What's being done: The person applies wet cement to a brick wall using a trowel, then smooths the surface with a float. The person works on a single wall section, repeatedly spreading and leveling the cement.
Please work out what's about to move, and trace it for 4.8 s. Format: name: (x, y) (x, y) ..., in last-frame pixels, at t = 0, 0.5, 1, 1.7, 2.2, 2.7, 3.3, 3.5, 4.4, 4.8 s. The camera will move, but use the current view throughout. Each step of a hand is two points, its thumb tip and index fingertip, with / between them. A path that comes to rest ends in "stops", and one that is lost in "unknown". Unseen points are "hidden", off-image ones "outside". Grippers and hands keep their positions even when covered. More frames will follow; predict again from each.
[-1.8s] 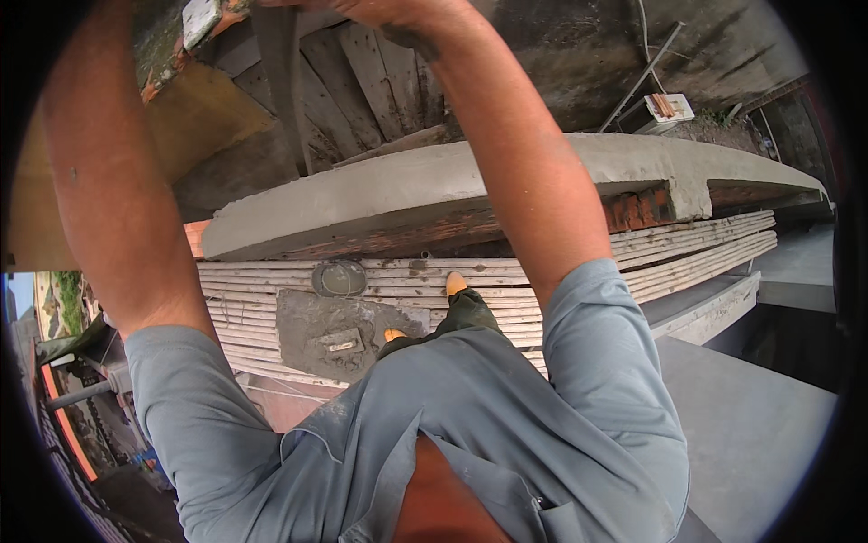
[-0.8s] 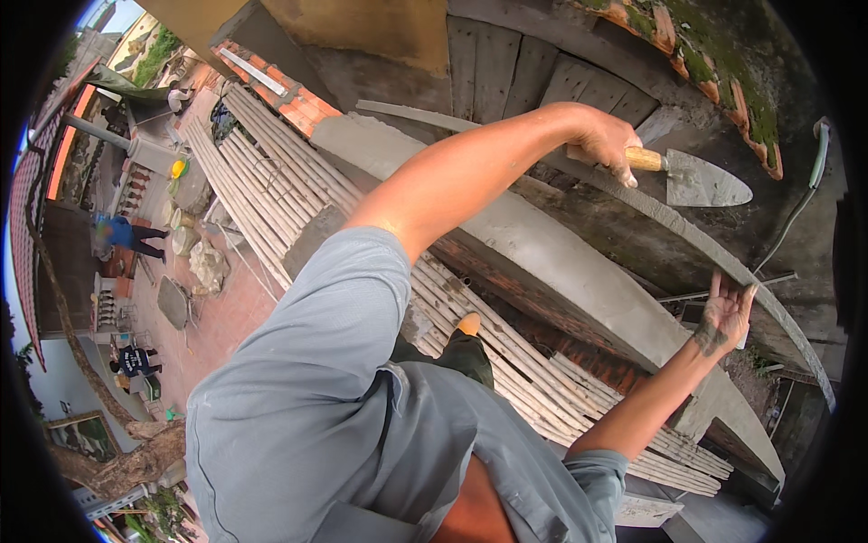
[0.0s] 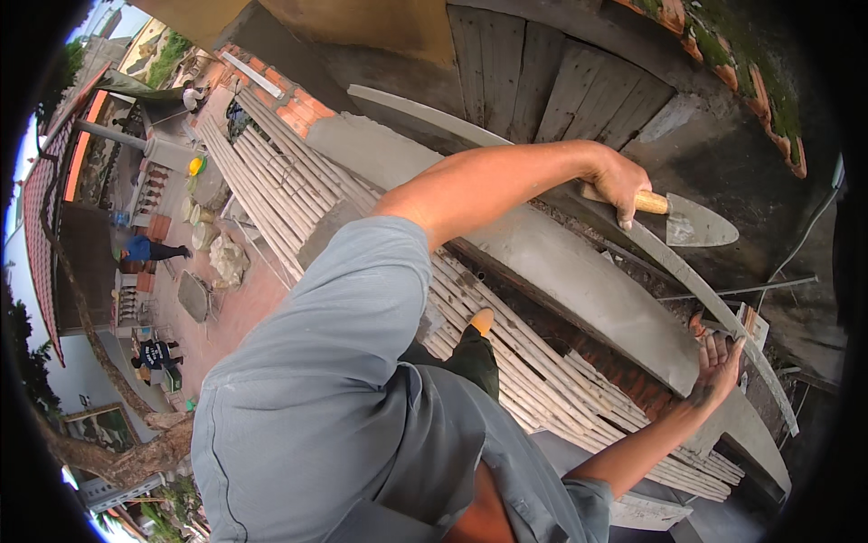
pointed trowel with wooden handle: (673, 216) (626, 195) (594, 200) (592, 199) (590, 203) (592, 203) (613, 222) (612, 221) (610, 213) (610, 213)
long cement-coated straightedge board: (651, 244) (623, 243) (595, 246) (601, 248) (583, 232) (584, 232) (609, 252) stops
left hand: (619, 230)/(626, 212) (575, 210)/(584, 193) (546, 209)/(554, 197) (545, 208)/(551, 196) (546, 221)/(555, 198) (554, 225)/(561, 202) (576, 241)/(578, 217) (570, 238)/(580, 209) stops
right hand: (743, 338)/(729, 334) (633, 271)/(660, 245) (610, 267)/(622, 258) (604, 273)/(619, 253) (614, 277)/(626, 264) (620, 277)/(630, 265) (637, 290)/(643, 281) (631, 290)/(640, 277) (627, 284)/(635, 273) (627, 283)/(636, 275)

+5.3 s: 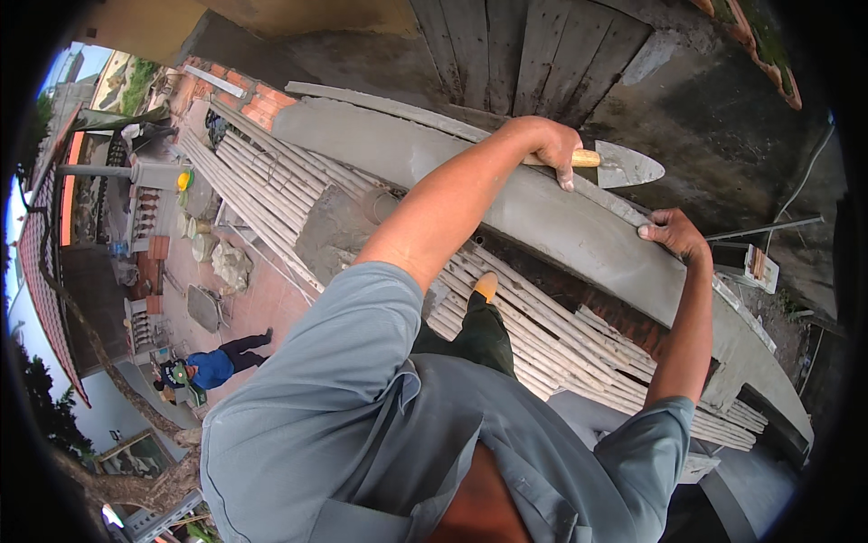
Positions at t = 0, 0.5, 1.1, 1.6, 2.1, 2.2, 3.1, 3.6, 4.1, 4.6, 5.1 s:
pointed trowel with wooden handle: (602, 163) (605, 164) (600, 161) (598, 155) (597, 153) (596, 152) (599, 157) (605, 158) (589, 74) (550, 44) (240, 204)
long cement-coated straightedge board: (597, 195) (604, 198) (586, 190) (588, 188) (587, 188) (587, 188) (591, 191) (594, 189) (559, 167) (567, 173) (561, 142)
left hand: (565, 193)/(568, 165) (567, 193)/(569, 165) (558, 186)/(561, 159) (557, 184)/(561, 159) (555, 181)/(558, 157) (555, 180)/(557, 157) (557, 185)/(559, 157) (566, 190)/(567, 161) (578, 105)/(559, 103) (545, 97)/(536, 83) (259, 227)/(258, 229)
right hand: (639, 236)/(645, 232) (642, 236)/(648, 228) (599, 199)/(614, 202) (608, 199)/(616, 206) (606, 198)/(615, 206) (606, 198)/(614, 206) (617, 188)/(619, 199) (624, 197)/(629, 214) (625, 194)/(627, 206) (626, 193)/(629, 208) (653, 190)/(655, 207)

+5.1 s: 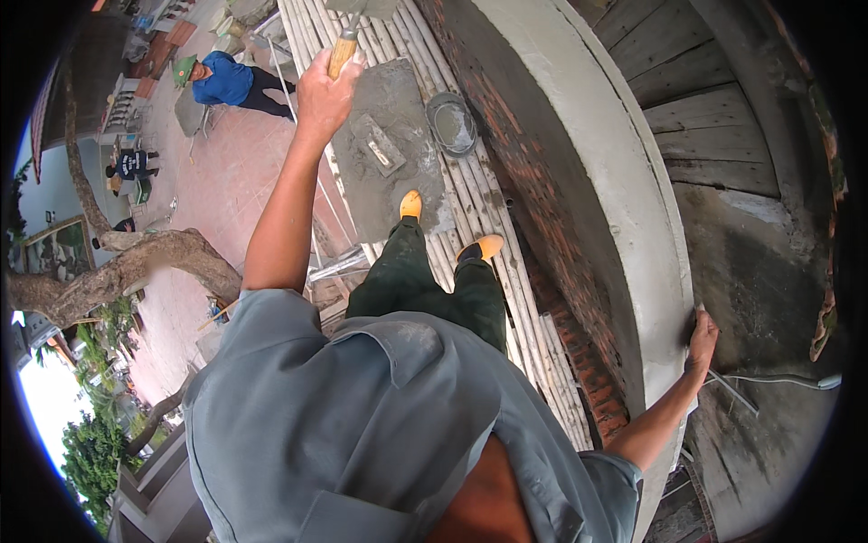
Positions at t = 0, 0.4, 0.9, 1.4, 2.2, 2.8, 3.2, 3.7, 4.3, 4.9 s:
pointed trowel with wooden handle: (353, 23) (319, 181) (363, 212) (427, 182) (397, 139) (344, 96) (536, 42) outside outside outside
long cement-coated straightedge board: (669, 210) (698, 148) (791, 161) (804, 213) (810, 319) (667, 218) stops
left hand: (360, 65)/(350, 65) (328, 199)/(328, 208) (371, 222)/(369, 235) (433, 196)/(433, 200) (403, 155)/(403, 163) (326, 124)/(320, 132) (472, 39)/(470, 15) (470, 25)/(455, 8) (431, 2)/outside outside
right hand: (701, 308)/(691, 319) (720, 315)/(710, 331) (748, 336)/(738, 337) (755, 326)/(744, 327) (739, 360)/(729, 355) (702, 307)/(692, 322) (698, 300)/(692, 306) stops

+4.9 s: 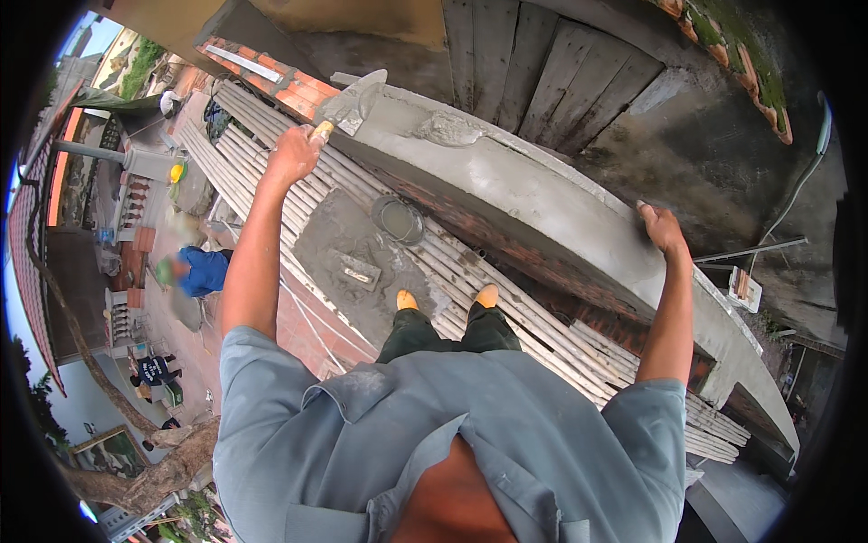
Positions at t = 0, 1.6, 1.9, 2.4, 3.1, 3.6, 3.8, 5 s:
pointed trowel with wooden handle: (338, 117) (339, 134) (391, 148) (491, 194) (561, 191) (606, 122) (606, 161) (603, 161)
long cement-coated straightedge board: (576, 176) (585, 185) (589, 186) (593, 191) (597, 181) (606, 181) (611, 199) (620, 213)
left hand: (321, 135)/(313, 135) (330, 158)/(324, 168) (368, 165)/(363, 178) (461, 210)/(452, 213) (521, 200)/(518, 181) (581, 146)/(571, 139) (584, 176)/(578, 169) (577, 182)/(574, 170)
right hand: (640, 204)/(646, 212) (640, 200)/(645, 214) (640, 196)/(644, 208) (638, 193)/(638, 202) (642, 184)/(638, 197) (634, 192)/(638, 205) (629, 199)/(637, 211) (640, 230)/(648, 234)

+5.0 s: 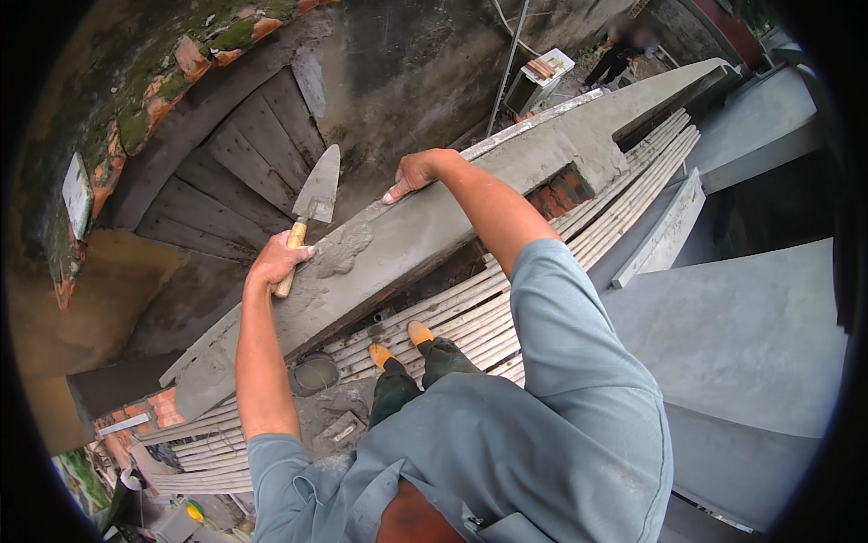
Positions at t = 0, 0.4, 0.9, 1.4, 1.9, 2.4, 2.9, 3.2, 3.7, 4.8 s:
pointed trowel with wooden handle: (309, 212) (308, 212) (306, 213) (305, 213) (306, 215) (305, 212) (286, 206) (219, 213) (241, 314) (321, 352)
long cement-coated straightedge board: (364, 217) (363, 215) (367, 208) (368, 207) (374, 208) (375, 205) (368, 196) (370, 195) (370, 202) (363, 207)
left hand: (313, 252)/(307, 244) (312, 252)/(306, 245) (309, 249)/(305, 242) (308, 245)/(303, 243) (309, 246)/(304, 243) (308, 245)/(305, 242) (286, 240)/(286, 237) (240, 259)/(234, 259) (274, 352)/(260, 343) (346, 386)/(337, 384)
right hand: (386, 206)/(404, 188) (386, 205)/(405, 190) (378, 180)/(403, 169) (382, 180)/(399, 170) (386, 183)/(403, 176) (387, 181)/(405, 174) (382, 185)/(396, 178) (381, 188)/(394, 181) (382, 189)/(395, 182) (384, 176)/(390, 169)

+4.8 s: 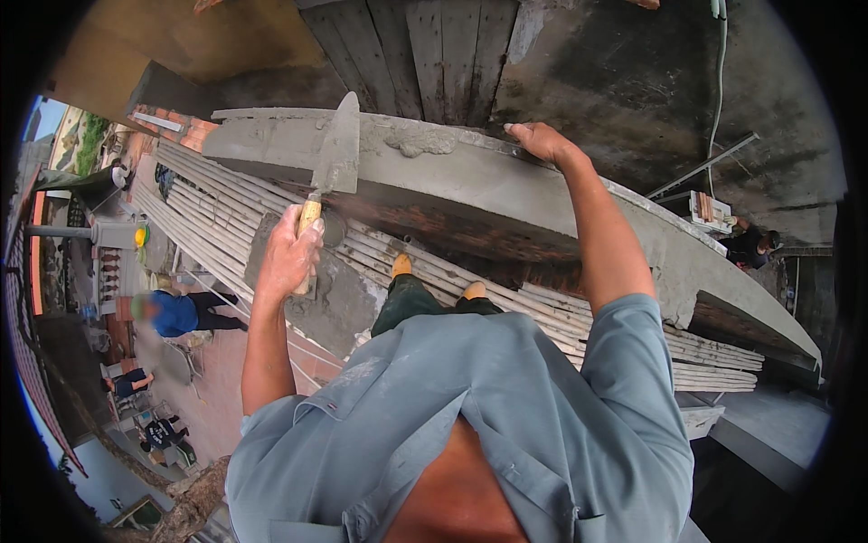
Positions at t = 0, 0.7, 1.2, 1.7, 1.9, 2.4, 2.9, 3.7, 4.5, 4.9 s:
pointed trowel with wooden handle: (330, 185) (438, 194) (511, 212) (616, 214) (631, 232) (477, 195) (327, 171) (360, 185) (669, 203) (537, 71)
long cement-coated straightedge board: (471, 136) (482, 139) (481, 134) (480, 136) (483, 132) (470, 130) (472, 133) (479, 133) (470, 138) (491, 137)
left hand: (318, 222)/(316, 218) (414, 217)/(411, 227) (489, 233)/(473, 231) (574, 262)/(577, 241) (602, 273)/(607, 255) (457, 228)/(441, 213) (313, 200)/(299, 190) (325, 213)/(330, 200) (637, 194)/(647, 185) (525, 92)/(514, 95)
right hand: (506, 128)/(517, 132) (501, 119)/(520, 118) (495, 116)/(513, 122) (491, 120)/(511, 125) (496, 120)/(515, 127) (500, 120)/(512, 127) (504, 123)/(518, 128) (496, 126)/(516, 128) (488, 138)/(507, 131) (490, 139)/(508, 133)

